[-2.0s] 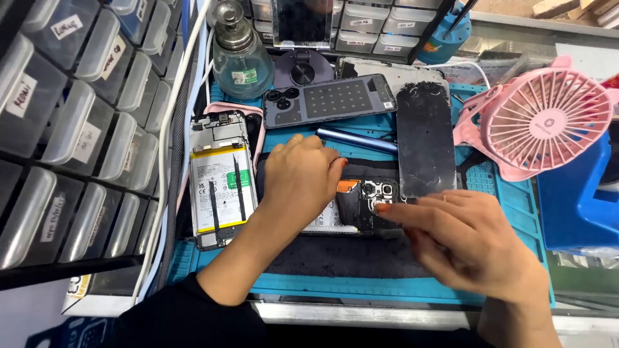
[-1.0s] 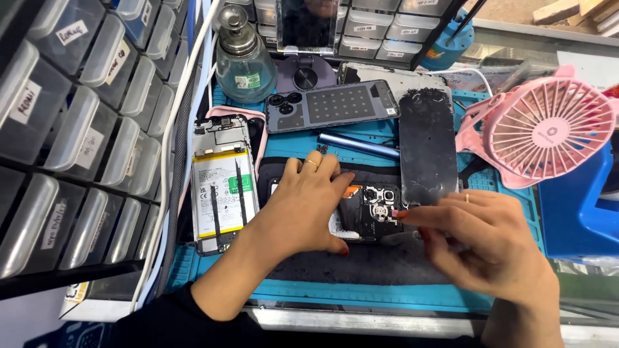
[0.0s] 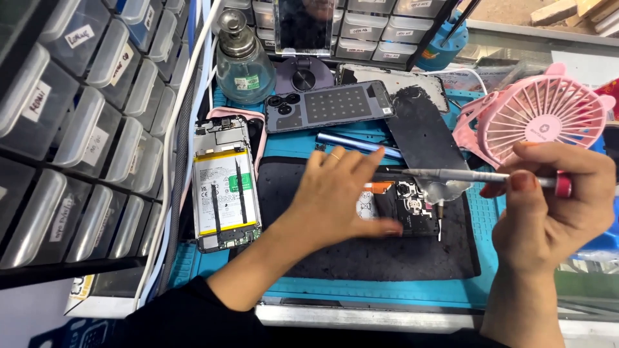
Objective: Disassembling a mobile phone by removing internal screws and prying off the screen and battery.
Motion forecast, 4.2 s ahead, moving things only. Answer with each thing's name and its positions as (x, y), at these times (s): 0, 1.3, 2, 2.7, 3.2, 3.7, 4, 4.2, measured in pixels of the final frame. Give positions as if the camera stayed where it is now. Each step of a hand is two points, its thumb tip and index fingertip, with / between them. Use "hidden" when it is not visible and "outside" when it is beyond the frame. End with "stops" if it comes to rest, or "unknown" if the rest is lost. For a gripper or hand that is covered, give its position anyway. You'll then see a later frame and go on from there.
silver screwdriver with red cap: (479, 177) (417, 184) (377, 185) (345, 165) (340, 168) (341, 166) (348, 163) (380, 159)
opened phone with orange-tabbed battery: (379, 207) (373, 208) (367, 208) (370, 208) (364, 210) (360, 209) stops
left hand: (401, 233)/(382, 148) (317, 201)/(314, 158) (321, 240)/(316, 183) (324, 244)/(315, 190) (328, 244)/(319, 186) (328, 242)/(318, 187) (331, 238)/(316, 189) (323, 189)/(328, 173)
right hand: (525, 169)/(535, 153) (447, 186)/(450, 174) (404, 180)/(392, 169) (344, 144)/(328, 133) (352, 150)/(329, 143) (344, 146)/(337, 141) (349, 148)/(347, 127) (397, 137)/(395, 120)

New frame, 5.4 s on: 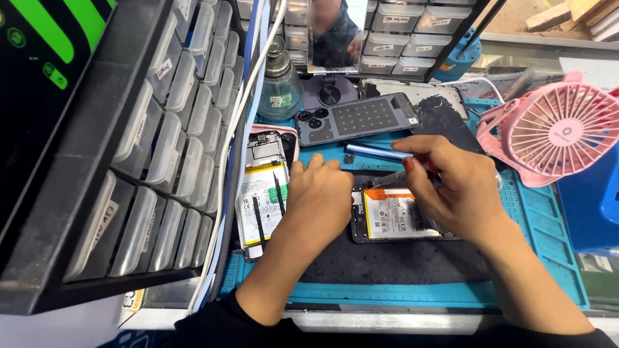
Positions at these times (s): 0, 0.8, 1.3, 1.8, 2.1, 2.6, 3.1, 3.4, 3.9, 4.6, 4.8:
silver screwdriver with red cap: (397, 176) (385, 175) (390, 170) (419, 163) (411, 168) (397, 181) (383, 166) (375, 156) (371, 168) (379, 166) (394, 160)
left hand: (329, 200)/(340, 203) (334, 203)/(342, 201) (331, 197)/(344, 195) (360, 179)/(351, 190) (361, 181)/(360, 176) (339, 176)/(351, 159) (331, 171)/(348, 150) (328, 170)/(343, 153) (321, 167)/(342, 150) (333, 181)/(347, 182) (351, 182)/(343, 194)
right hand: (413, 160)/(401, 148) (384, 153)/(387, 141) (402, 174)/(381, 138) (446, 148)/(444, 133) (434, 150)/(430, 137) (410, 169)/(403, 160) (374, 160)/(368, 150) (357, 166)/(356, 138) (373, 174)/(357, 146) (391, 150)/(381, 134) (416, 139)/(404, 126)

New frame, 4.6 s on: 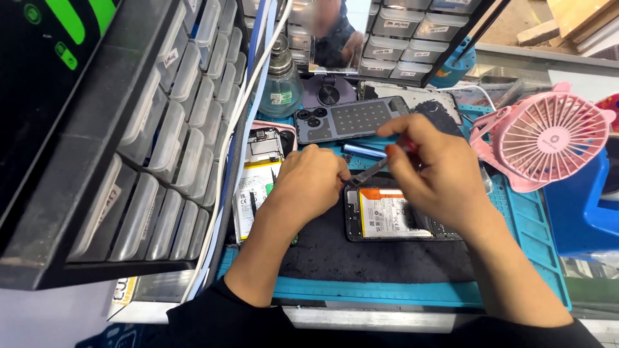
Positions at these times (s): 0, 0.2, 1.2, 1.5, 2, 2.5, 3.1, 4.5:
silver screwdriver with red cap: (379, 165) (395, 159) (373, 196) (369, 195) (370, 192) (394, 181) (399, 204) (373, 204)
left hand: (332, 180)/(346, 181) (350, 182)/(341, 193) (329, 170)/(339, 178) (331, 167)/(338, 175) (325, 186)/(338, 201) (342, 211)/(340, 203) (330, 173)/(348, 176) (349, 151)/(348, 159)
right hand: (392, 150)/(383, 134) (416, 140)/(405, 127) (377, 177)/(373, 172) (378, 177)/(372, 169) (376, 172)/(373, 173) (418, 158)/(403, 147) (426, 181)/(409, 176) (391, 205)/(359, 185)

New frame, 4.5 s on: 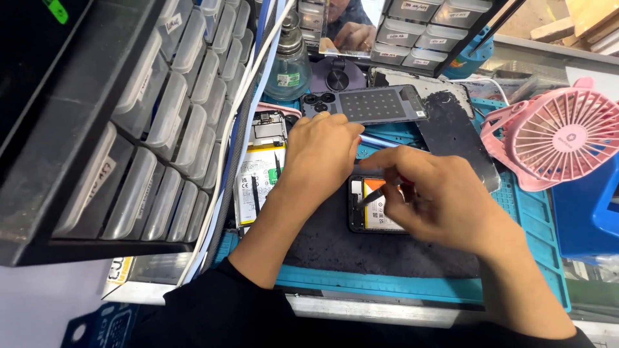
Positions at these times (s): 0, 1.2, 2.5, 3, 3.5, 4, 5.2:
silver screwdriver with red cap: (379, 192) (421, 159) (406, 202) (402, 205) (395, 211) (398, 210) (432, 177)
left hand: (355, 138)/(353, 146) (362, 170)/(358, 181) (329, 162)/(354, 155) (355, 159)/(348, 160) (356, 158)/(349, 161) (354, 174)/(368, 182) (362, 166)/(357, 172)
right hand: (397, 194)/(365, 172) (459, 137)/(443, 129) (427, 177)/(406, 175) (420, 182)/(397, 183) (409, 213)/(376, 187) (418, 209)/(388, 191) (466, 162)/(454, 156)

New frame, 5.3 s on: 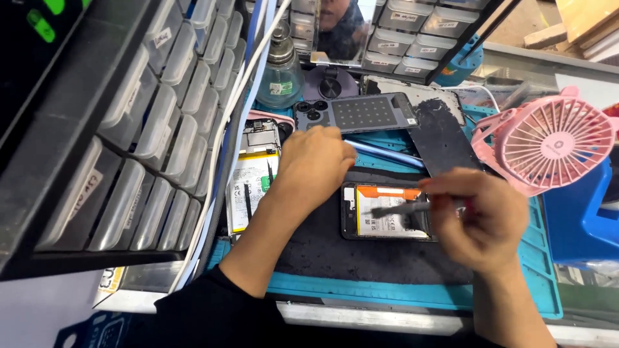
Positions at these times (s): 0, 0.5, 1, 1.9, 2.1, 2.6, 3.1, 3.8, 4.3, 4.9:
silver screwdriver with red cap: (416, 207) (377, 223) (369, 228) (381, 214) (372, 221) (394, 210) (438, 195) (393, 201) (482, 143) (411, 180)
opened phone with orange-tabbed battery: (397, 213) (397, 213) (397, 213) (397, 213) (397, 213) (397, 213) (397, 213) (397, 213) (432, 215) (453, 231)
left hand: (346, 157)/(341, 173) (353, 156)/(348, 163) (359, 153)/(351, 160) (362, 155)/(351, 164) (359, 153)/(345, 163) (324, 195)/(361, 197) (342, 165)/(340, 173) (347, 158)/(361, 155) (396, 260)/(405, 181) (375, 263)/(394, 198)
right hand: (446, 193)/(429, 188) (397, 204)/(380, 208) (376, 214)/(359, 201) (390, 219)/(360, 194) (384, 203)/(367, 196) (409, 208)/(394, 191) (458, 187)/(454, 166) (408, 195)/(398, 180) (518, 149)/(505, 135) (439, 181)/(431, 160)

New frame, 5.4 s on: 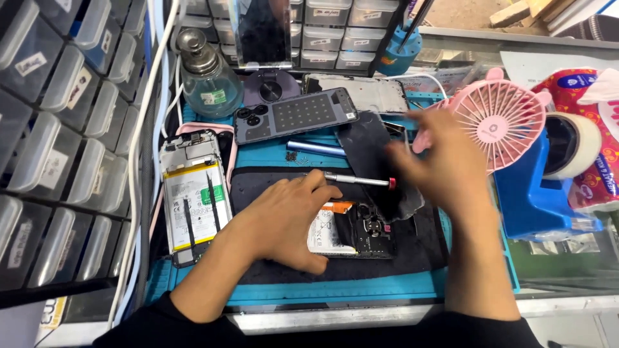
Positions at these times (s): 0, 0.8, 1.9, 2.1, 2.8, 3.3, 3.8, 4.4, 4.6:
opened phone with orange-tabbed battery: (335, 229) (342, 226) (336, 228) (340, 227) (334, 226) (321, 228) (320, 231) (332, 211) (339, 98)
black phone screen panel: (377, 164) (377, 164) (377, 164) (377, 164) (377, 164) (376, 155) (422, 107) (359, 200) (424, 80)
pink mini fan: (493, 128) (458, 154) (470, 139) (461, 155) stops
left hand: (319, 266)/(336, 196) (321, 268)/(339, 194) (322, 268)/(340, 194) (321, 267)/(340, 193) (321, 270)/(339, 194) (312, 273)/(318, 196) (313, 253)/(309, 230) (267, 141)/(348, 199) (237, 142)/(326, 138)
right hand: (391, 147)/(404, 115) (482, 113)/(485, 118) (475, 145)/(495, 103) (474, 159)/(494, 105) (470, 142)/(479, 133) (365, 211)/(411, 184) (432, 148)/(434, 136) (384, 200)/(385, 202) (412, 140)/(402, 115)

